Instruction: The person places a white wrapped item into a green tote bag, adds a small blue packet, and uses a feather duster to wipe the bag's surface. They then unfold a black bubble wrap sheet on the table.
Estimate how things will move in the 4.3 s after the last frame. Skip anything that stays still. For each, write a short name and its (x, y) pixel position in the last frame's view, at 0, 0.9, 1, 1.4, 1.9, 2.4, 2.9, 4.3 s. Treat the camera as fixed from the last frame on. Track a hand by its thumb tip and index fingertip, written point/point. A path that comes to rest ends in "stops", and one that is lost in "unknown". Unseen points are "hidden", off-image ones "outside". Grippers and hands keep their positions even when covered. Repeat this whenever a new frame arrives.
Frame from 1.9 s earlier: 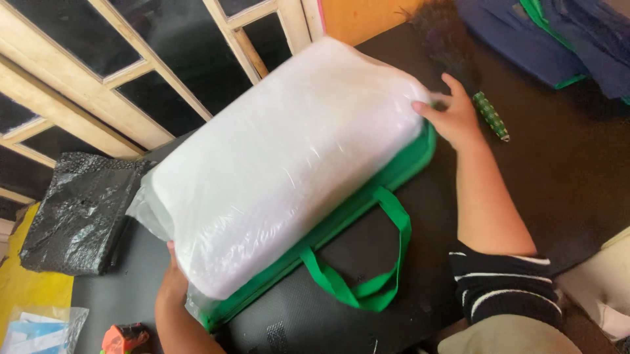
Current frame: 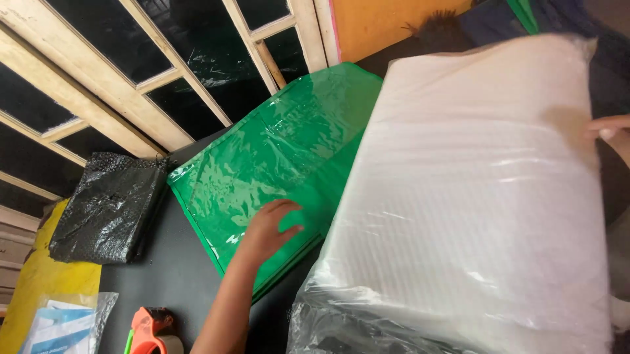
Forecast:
white plastic-wrapped pillow: (468, 202) (465, 219) (472, 222) (486, 241) (516, 239) (506, 270) (478, 224) (443, 223)
green tote bag with clear panel: (281, 172) (270, 166) (272, 162) (267, 171) (282, 183) (266, 177) (246, 190) (234, 193)
left hand: (302, 231)/(304, 211) (283, 171)/(288, 180) (286, 162)/(289, 169) (313, 213)/(309, 182) (280, 162)/(281, 165) (303, 125)/(306, 120) (332, 194)/(329, 167) (241, 265)/(238, 255)
right hand: (591, 136)/(574, 119) (385, 270)/(397, 270) (390, 271)/(399, 274) (391, 262)/(392, 264) (568, 305)/(541, 310) (426, 313)/(433, 320) (374, 221)/(377, 224) (359, 250)/(375, 262)

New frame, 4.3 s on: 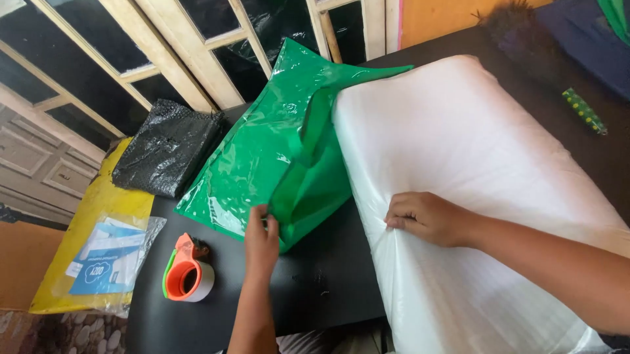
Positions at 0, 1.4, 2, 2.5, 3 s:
white plastic-wrapped pillow: (477, 206) (409, 153) (403, 142) (388, 136) (404, 136)
green tote bag with clear panel: (276, 152) (275, 158) (271, 155) (273, 145) (289, 145)
left hand: (271, 219)/(270, 210) (297, 254)/(293, 242) (292, 242)/(300, 232) (297, 226)/(295, 218) (333, 231)/(329, 217)
right hand: (387, 219)/(401, 234) (325, 222)/(323, 213) (329, 232)/(313, 218) (380, 284)/(382, 280) (405, 244)/(405, 234)

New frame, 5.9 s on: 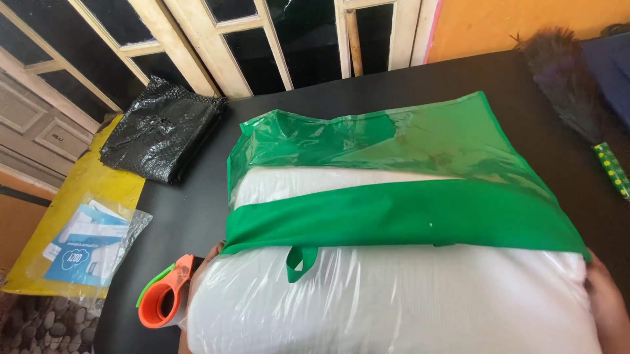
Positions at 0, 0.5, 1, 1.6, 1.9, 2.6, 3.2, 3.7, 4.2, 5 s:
white plastic-wrapped pillow: (394, 275) (384, 253) (373, 229) (410, 196) (410, 166) (374, 134) (357, 129) (364, 141) stops
green tote bag with clear panel: (394, 187) (398, 194) (405, 205) (409, 173) (404, 164) (386, 148) (369, 149) (366, 154) (340, 168) (328, 160)

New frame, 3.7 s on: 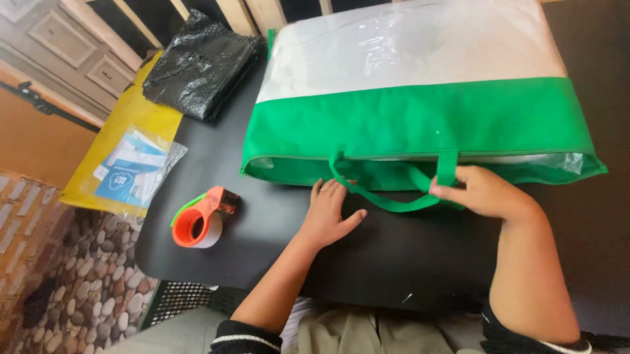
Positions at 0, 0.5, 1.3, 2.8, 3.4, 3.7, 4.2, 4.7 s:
green tote bag with clear panel: (413, 98) (381, 115) (367, 109) (422, 131) (453, 156) (422, 139) (420, 141) (431, 143)
blue product leaflet: (130, 169) (130, 169) (123, 171) (241, 148) (451, 249) (596, 263) (501, 336) (462, 300)
left hand: (364, 210)/(349, 196) (217, 226)/(214, 221) (148, 202)/(141, 197) (220, 218)/(226, 200) (452, 328)/(475, 283) (374, 290)/(378, 276) (352, 290)/(390, 240) (309, 293)/(318, 273)
right hand: (434, 190)/(431, 194) (443, 234)/(442, 221) (458, 219)/(454, 216) (428, 271)/(429, 239) (452, 266)/(459, 235) outside (541, 323)/(526, 309) (494, 280)/(487, 270)

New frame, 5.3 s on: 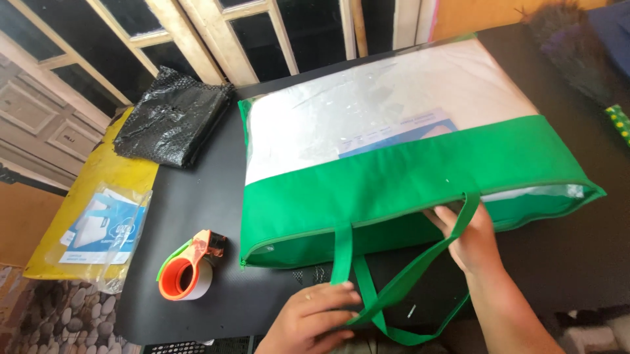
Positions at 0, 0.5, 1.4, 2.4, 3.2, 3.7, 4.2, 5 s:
green tote bag with clear panel: (399, 148) (401, 146) (406, 147) (400, 145) (398, 153) (392, 165) stops
blue product leaflet: (399, 140) (395, 133) (385, 112) stops
feather duster with green handle: (586, 67) (586, 67) (586, 67) (586, 67) (586, 67) (579, 76) (571, 45) (364, 128)
left hand: (353, 333)/(352, 317) (276, 266)/(270, 255) (254, 256)/(248, 246) (235, 254)/(231, 255) (218, 261)/(213, 263) (325, 216)/(299, 194) (352, 226)/(375, 216) (380, 237)/(373, 212)
right hand: (437, 206)/(442, 182) (389, 229)/(401, 201) (299, 260)/(299, 247) (282, 252)/(284, 255) outside/(620, 214) (598, 139)/(614, 137) (600, 118)/(599, 98) (490, 124)/(484, 108)

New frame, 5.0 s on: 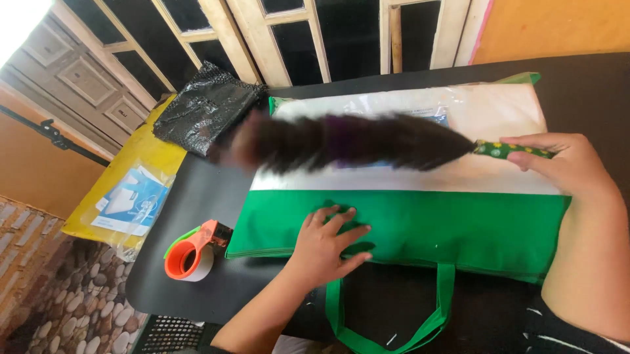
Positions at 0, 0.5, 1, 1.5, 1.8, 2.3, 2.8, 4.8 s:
feather duster with green handle: (379, 143) (382, 119) (412, 100) (496, 88) (417, 175) (438, 101) (515, 91) hidden
left hand: (369, 255)/(367, 228) (392, 235)/(392, 192) (388, 237)/(388, 197) (386, 236)/(387, 197) (381, 234)/(382, 197) (385, 234)/(385, 196) (385, 234)/(386, 196) (273, 204)/(251, 180)
right hand: (509, 158)/(506, 141) (489, 156)/(494, 139) (523, 139)/(517, 130) (593, 137)/(593, 137) (556, 170)/(554, 166) (577, 159)/(580, 152) (629, 151)/(621, 151) unknown

